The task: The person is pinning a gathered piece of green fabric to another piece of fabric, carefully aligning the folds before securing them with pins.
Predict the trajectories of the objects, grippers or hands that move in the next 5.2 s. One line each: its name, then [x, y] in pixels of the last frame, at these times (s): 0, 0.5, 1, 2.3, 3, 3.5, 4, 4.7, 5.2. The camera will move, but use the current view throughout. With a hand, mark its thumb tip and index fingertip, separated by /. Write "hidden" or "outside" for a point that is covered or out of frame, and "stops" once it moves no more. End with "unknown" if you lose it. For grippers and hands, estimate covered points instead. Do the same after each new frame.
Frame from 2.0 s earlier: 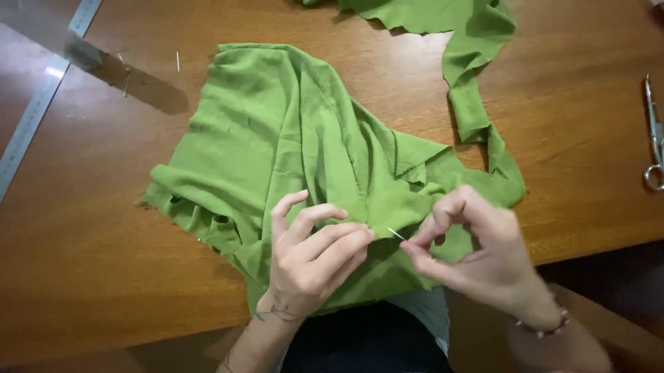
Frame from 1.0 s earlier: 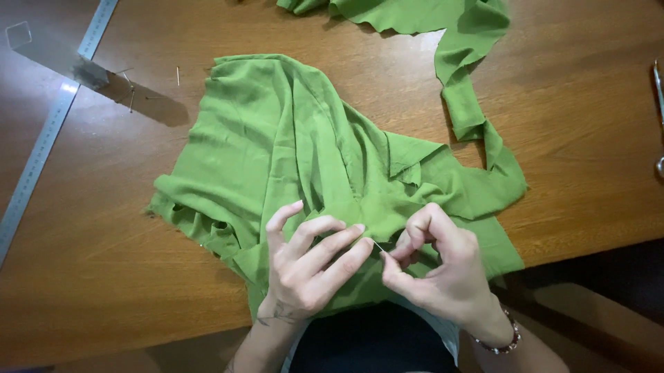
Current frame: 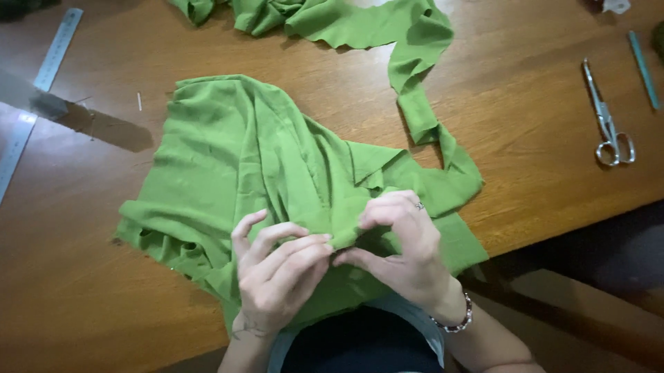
large green fabric piece: [275, 197] [266, 199] [252, 205] [229, 197] [213, 197] [203, 210] [223, 206] [228, 202] [220, 205]
long green fabric strip: [417, 112] [407, 117] [393, 122] [371, 99] [345, 127] [351, 135] [352, 137] [356, 135] [343, 137]
left hand: [328, 248]/[328, 250] [294, 237]/[297, 230] [238, 242]/[247, 238] [205, 252]/[208, 240] [208, 245]/[218, 239] [204, 262]/[219, 254] [205, 265]/[221, 251] [212, 262]/[227, 251] [223, 258]/[236, 255]
right hand: [332, 261]/[362, 225] [400, 180]/[384, 168] [392, 184]/[371, 177] [313, 164]/[309, 143] [298, 288]/[319, 276] [271, 231]/[253, 200] [295, 235]/[289, 234] [295, 221]/[293, 219] [299, 215]/[289, 217]

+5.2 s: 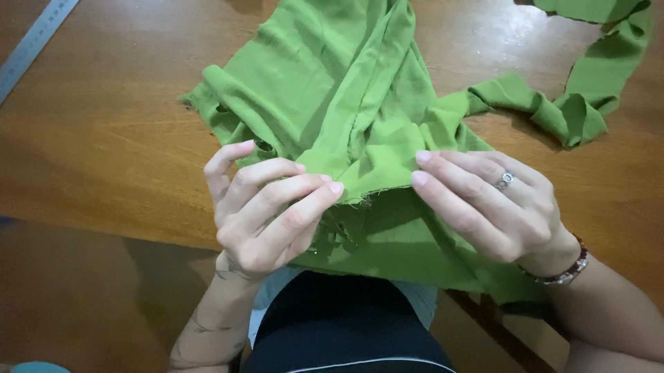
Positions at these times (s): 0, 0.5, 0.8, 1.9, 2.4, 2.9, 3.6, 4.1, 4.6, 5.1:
large green fabric piece: [348, 124] [348, 127] [347, 129] [354, 124] [359, 122] [356, 122] [322, 112] [317, 112] [345, 109] [364, 120]
long green fabric strip: [571, 117] [569, 117] [568, 120] [580, 126] [583, 124] [581, 126] outside outside [582, 96] [591, 106]
sewing pin: hidden hidden hidden hidden hidden hidden outside [323, 32] [420, 188] [412, 218]
left hand: [329, 186]/[339, 188] [331, 184]/[348, 193] [339, 194]/[353, 206] [448, 214]/[427, 189] [409, 190]/[418, 190] [406, 186]/[410, 191] [402, 205]/[393, 208] [394, 200]/[391, 202] [391, 190]/[387, 199] [386, 206]/[377, 216]
right hand: [423, 178]/[417, 175] [440, 162]/[431, 165] [443, 167]/[434, 170] [433, 192]/[433, 192] [436, 197]/[432, 182] [424, 191]/[426, 186] outside outside [421, 211]/[434, 204] [404, 235]/[425, 242]

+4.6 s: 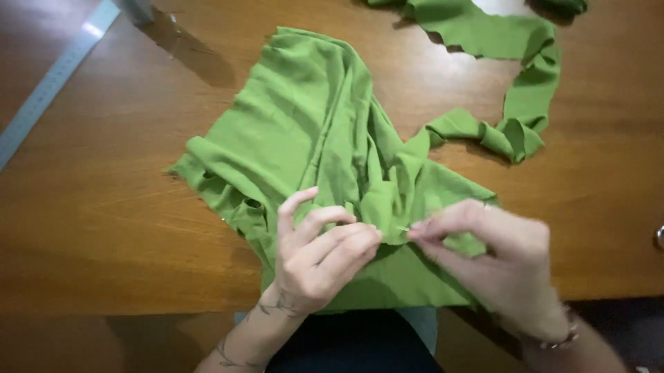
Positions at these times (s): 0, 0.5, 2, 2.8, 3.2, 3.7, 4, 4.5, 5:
large green fabric piece: [327, 166] [345, 173] [347, 174] [353, 176] [358, 175] [348, 182] stops
long green fabric strip: [514, 138] [522, 145] [532, 149] [534, 147] [523, 145] [509, 159] [502, 155] [499, 156] [496, 156]
sewing pin: [404, 229] [396, 254] [378, 227] [360, 236] [346, 241] [332, 246] stops
left hand: [378, 230]/[376, 239] [376, 245]/[370, 256] [382, 250]/[381, 236] [366, 245]/[376, 248] [352, 249]/[364, 255] [335, 251]/[346, 259] [330, 251]/[341, 259] stops
right hand: [407, 244]/[417, 237] [396, 266]/[415, 270] [390, 277]/[437, 243] [382, 217]/[395, 190] [461, 164]/[468, 167] [403, 270]/[413, 230] [392, 248]/[385, 241] [411, 235]/[396, 236] [383, 256]/[381, 252]

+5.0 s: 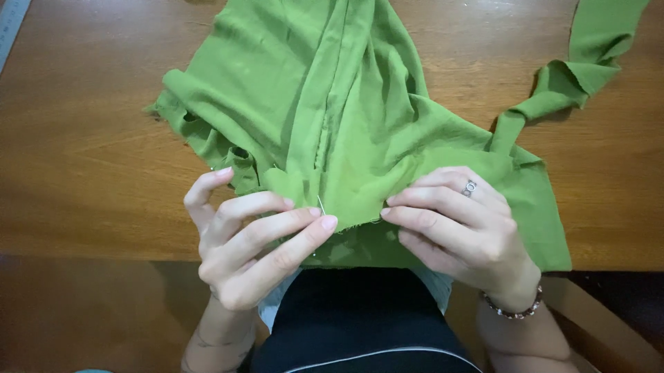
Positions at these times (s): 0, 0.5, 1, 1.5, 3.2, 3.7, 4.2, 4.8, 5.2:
large green fabric piece: [342, 124] [348, 123] [349, 126] [350, 130] [315, 115] [320, 146] [333, 138] [337, 128] [340, 130]
long green fabric strip: [558, 87] [567, 86] [570, 90] [572, 93] outside outside [602, 85] [593, 92] [593, 95]
sewing pin: hidden hidden hidden hidden outside hidden hidden [393, 238] [392, 235]
left hand: [319, 214]/[335, 223] [321, 217]/[337, 228] [338, 222]/[341, 230] [423, 236]/[395, 224] [368, 170]/[375, 155] [382, 224]/[392, 221] [381, 230]/[382, 234] [384, 231]/[383, 232] [386, 229]/[384, 232]
right hand: [389, 218]/[388, 213] [381, 212]/[391, 211] [408, 208]/[419, 210] [413, 216]/[415, 210] outside [221, 10]/outside [425, 241]/[441, 239] [405, 255]/[412, 257] [401, 252]/[405, 254]

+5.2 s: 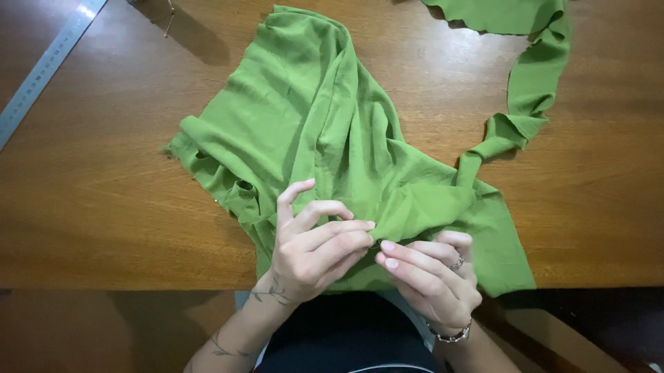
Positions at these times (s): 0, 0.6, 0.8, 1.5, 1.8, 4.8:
large green fabric piece: [332, 155] [333, 158] [332, 158] [338, 155] [340, 156] [366, 157]
long green fabric strip: [514, 127] [513, 129] [511, 129] [514, 135] [512, 137] [312, 82]
left hand: [371, 237]/[369, 240] [372, 239]/[370, 240] [371, 238]/[368, 241] [358, 229]/[368, 221] [358, 224]/[366, 220] [238, 235]/[246, 240]
right hand: [385, 259]/[388, 259] [383, 254]/[385, 257] [384, 251]/[381, 252] [392, 232]/[418, 223] [401, 228]/[431, 183] [505, 129]/[510, 96]

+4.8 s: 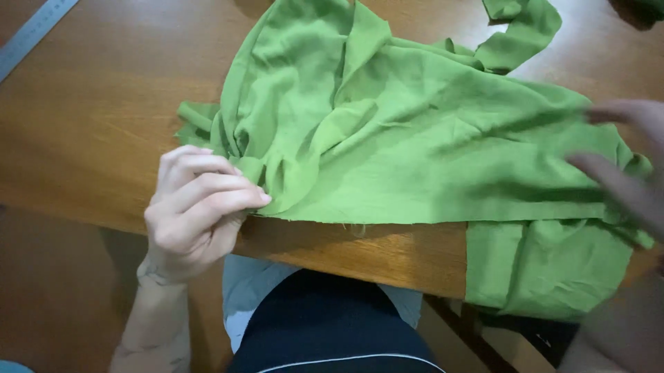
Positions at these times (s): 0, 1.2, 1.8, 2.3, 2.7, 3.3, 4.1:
large green fabric piece: [405, 140] [394, 137] [386, 133] [367, 129] [367, 121] [356, 123] [340, 123]
long green fabric strip: [368, 47] [543, 125] [506, 164] [473, 172] [482, 167] [473, 165] [453, 162]
left hand: [256, 193]/[264, 200] [265, 198]/[276, 205] [270, 199]/[285, 206] [276, 206]/[289, 209] [283, 202]/[294, 209] [268, 189]/[281, 198] [253, 184]/[277, 194]

